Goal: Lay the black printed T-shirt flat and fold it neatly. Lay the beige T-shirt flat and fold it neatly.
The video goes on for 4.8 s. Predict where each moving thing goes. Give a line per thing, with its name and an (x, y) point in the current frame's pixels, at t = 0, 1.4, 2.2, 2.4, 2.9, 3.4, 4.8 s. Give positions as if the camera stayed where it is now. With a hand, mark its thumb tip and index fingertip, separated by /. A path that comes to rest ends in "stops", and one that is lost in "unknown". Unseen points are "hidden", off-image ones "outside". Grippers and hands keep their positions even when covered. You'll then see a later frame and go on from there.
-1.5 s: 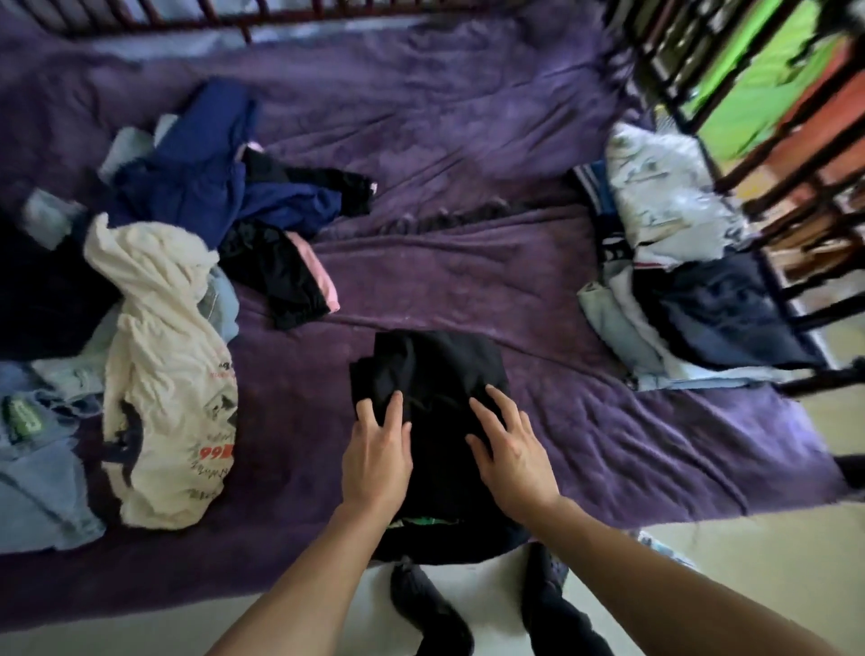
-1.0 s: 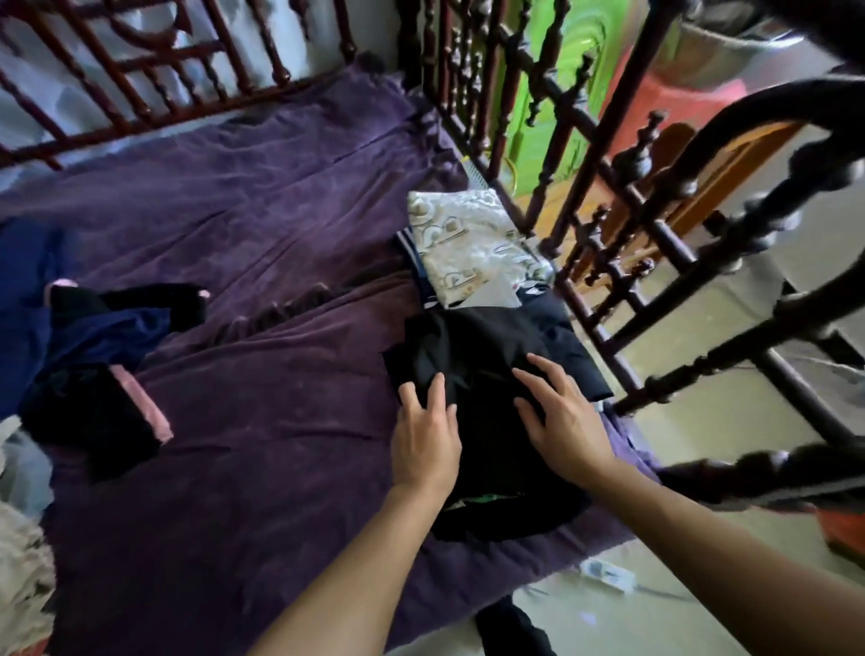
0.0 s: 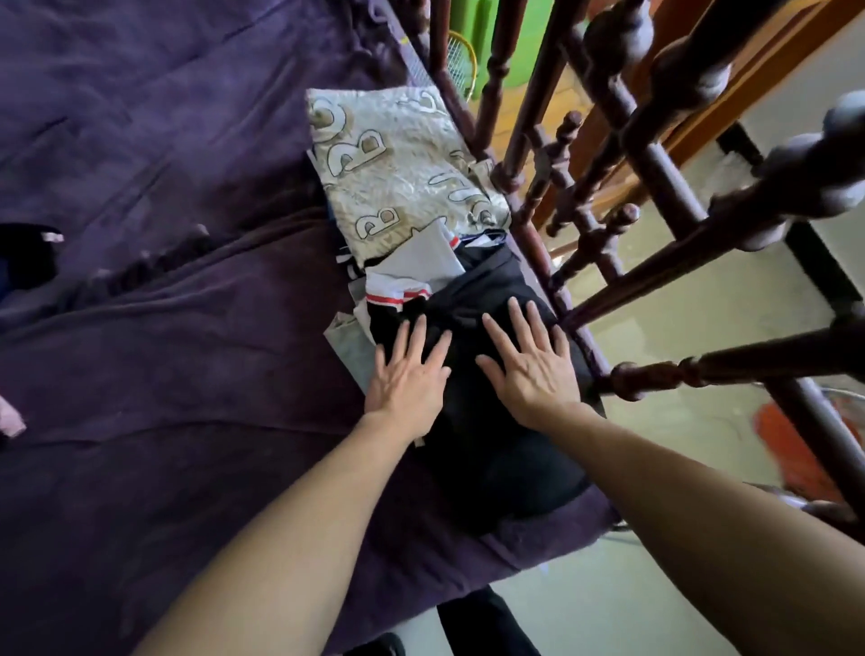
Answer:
black printed T-shirt: (487, 406) hidden hidden hidden (377, 473) stops
left hand: (444, 366)/(444, 326) outside outside outside outside unknown
right hand: (482, 358)/(490, 315) outside outside outside unknown

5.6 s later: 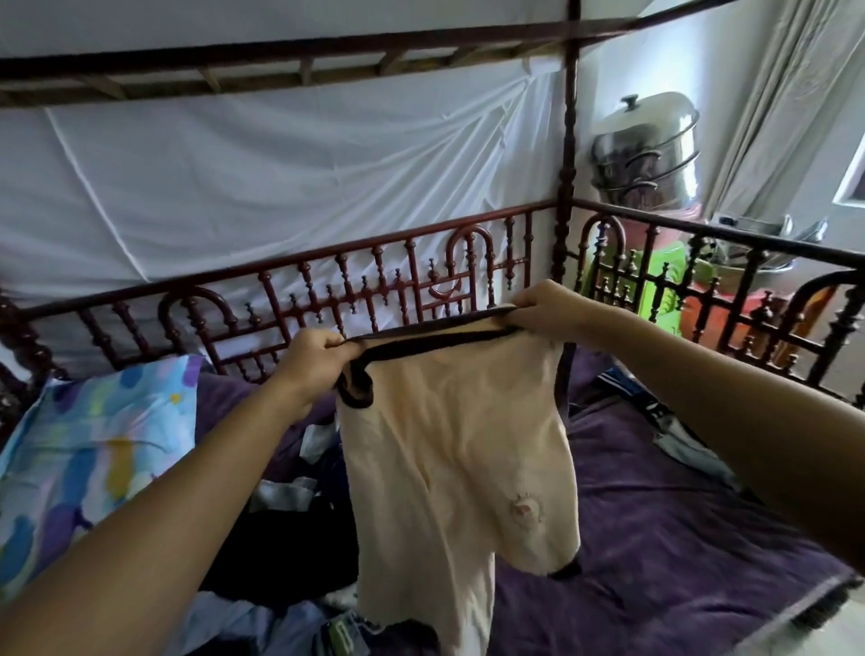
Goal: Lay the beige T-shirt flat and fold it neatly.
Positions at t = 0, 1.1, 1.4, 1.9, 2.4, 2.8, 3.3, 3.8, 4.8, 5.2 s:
beige sleeveless T-shirt: (459, 467) (522, 476) (547, 461) (561, 459) (467, 456) (484, 438) (510, 430) (499, 452) (534, 459) (630, 490)
left hand: (364, 338)/(358, 362) (452, 427)/(460, 427) (409, 327)/(413, 317) (463, 344)/(469, 358) (348, 315)/(364, 311) (352, 327)/(364, 333) (437, 286)/(432, 298) (377, 335)/(380, 343) (514, 347)/(519, 353) (609, 398)/(609, 404)
right hand: (495, 322)/(512, 335) (483, 355)/(476, 348) (594, 406)/(605, 395) (530, 366)/(537, 354) (562, 402)/(553, 373) (565, 374)/(601, 387) (589, 397)/(600, 419) (526, 430)/(530, 428) (643, 433)/(647, 441) (726, 472)/(734, 476)

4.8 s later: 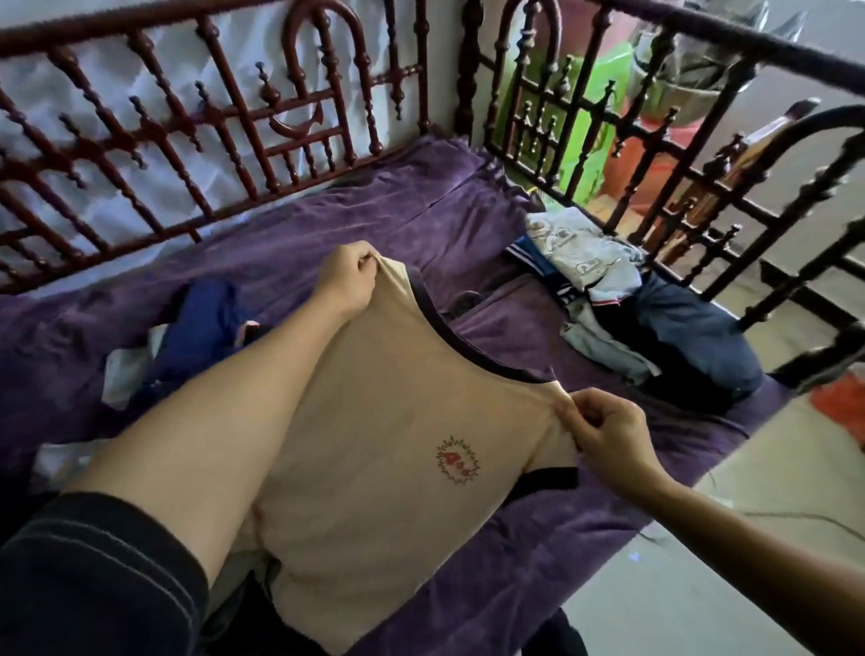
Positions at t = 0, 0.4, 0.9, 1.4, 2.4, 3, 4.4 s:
beige sleeveless T-shirt: (392, 460) (529, 423) (505, 419) (492, 436) (466, 427) (479, 437) (451, 401)
left hand: (366, 257)/(377, 267) (515, 299)/(515, 305) (464, 348)/(461, 344) (330, 456)/(320, 450) (405, 575)/(403, 595) (400, 602)/(399, 608) (332, 425)/(312, 419)
right hand: (556, 404)/(559, 419) (636, 383)/(644, 388) (578, 372)/(570, 363) (491, 350)/(489, 346) (522, 508)/(515, 504) (574, 494)/(563, 487) (535, 322)/(546, 314)

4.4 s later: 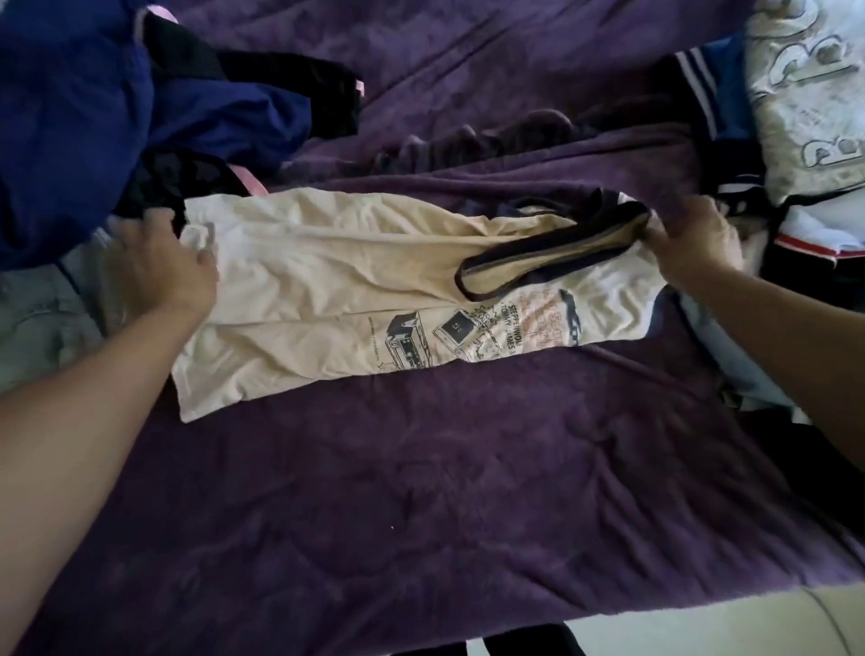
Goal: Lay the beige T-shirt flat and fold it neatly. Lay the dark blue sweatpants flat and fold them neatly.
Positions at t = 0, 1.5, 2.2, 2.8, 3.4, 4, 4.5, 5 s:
beige sleeveless T-shirt: (419, 298) (252, 266) (158, 299) (235, 287) (702, 245) outside outside outside
left hand: (204, 251)/(173, 226) (242, 327)/(251, 306) (171, 315)/(159, 295) (245, 240)/(239, 219) (532, 191)/(524, 186) outside (860, 328)/outside (594, 466)/(580, 453)
right hand: (642, 224)/(672, 218) (374, 233)/(402, 219) (290, 247)/(296, 200) (311, 280)/(332, 237) (667, 253)/(695, 178) outside outside (788, 390)/(768, 373)

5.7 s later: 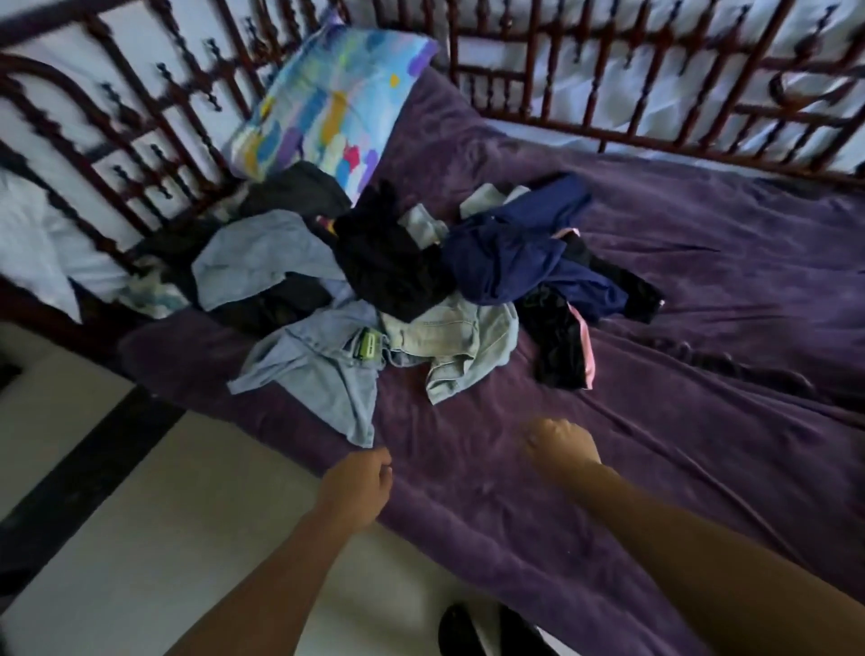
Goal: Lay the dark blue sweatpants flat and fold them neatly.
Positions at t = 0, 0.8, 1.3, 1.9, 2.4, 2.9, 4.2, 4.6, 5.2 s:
dark blue sweatpants: (520, 250) (517, 249) (499, 334) (509, 394) (508, 385) (456, 373) outside (28, 307) (520, 276)
left hand: (389, 462)/(390, 458) (377, 354)/(380, 357) (408, 331)/(414, 334) (540, 354)/(541, 343) (519, 371)/(520, 363) (385, 317)/(385, 317) unknown
right hand: (521, 438)/(524, 433) (486, 289)/(497, 283) (478, 419)/(485, 410) (575, 424)/(606, 422) (571, 443)/(563, 441) (470, 364)/(462, 336) unknown

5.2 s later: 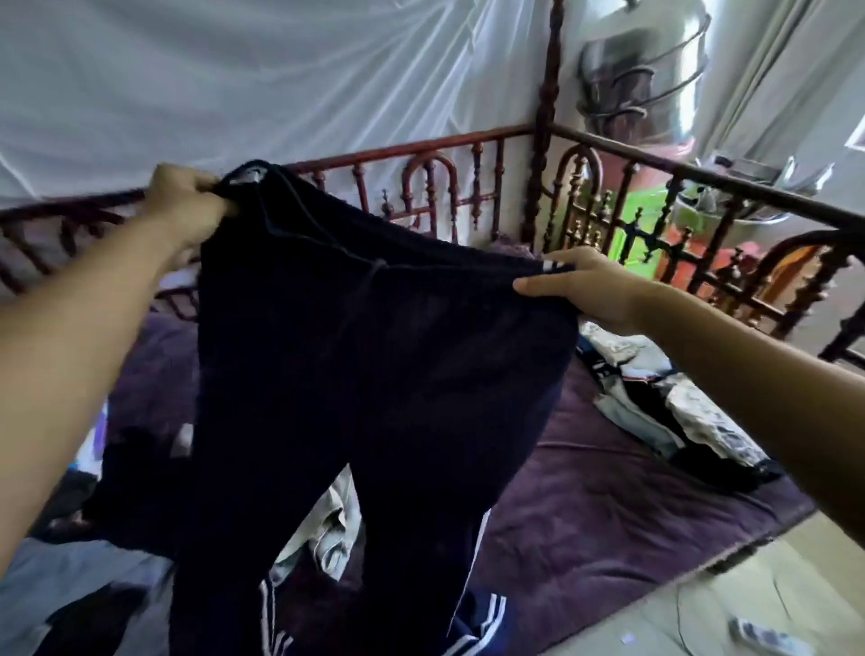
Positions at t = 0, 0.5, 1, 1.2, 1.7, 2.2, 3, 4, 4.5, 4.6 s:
dark blue sweatpants: (365, 406) (518, 444) (562, 475) (540, 479) (499, 487) (460, 534) (447, 496) (485, 479) (487, 480) (481, 483)
left hand: (248, 215)/(250, 203) (495, 319)/(497, 318) (552, 372)/(549, 370) (511, 396)/(513, 394) (372, 560)/(369, 559) (330, 611)/(302, 604) (269, 539)/(257, 540) (441, 569)/(423, 570) (398, 612)/(376, 599) (370, 622)/(347, 605)
right hand: (514, 290)/(518, 287) (640, 394)/(651, 398) (660, 444)/(668, 439) (628, 424)/(626, 416) (491, 465)/(482, 459) (408, 491)/(401, 468) (408, 462)/(403, 443) (466, 531)/(440, 514) (461, 497)/(463, 497) (460, 492)/(463, 492)

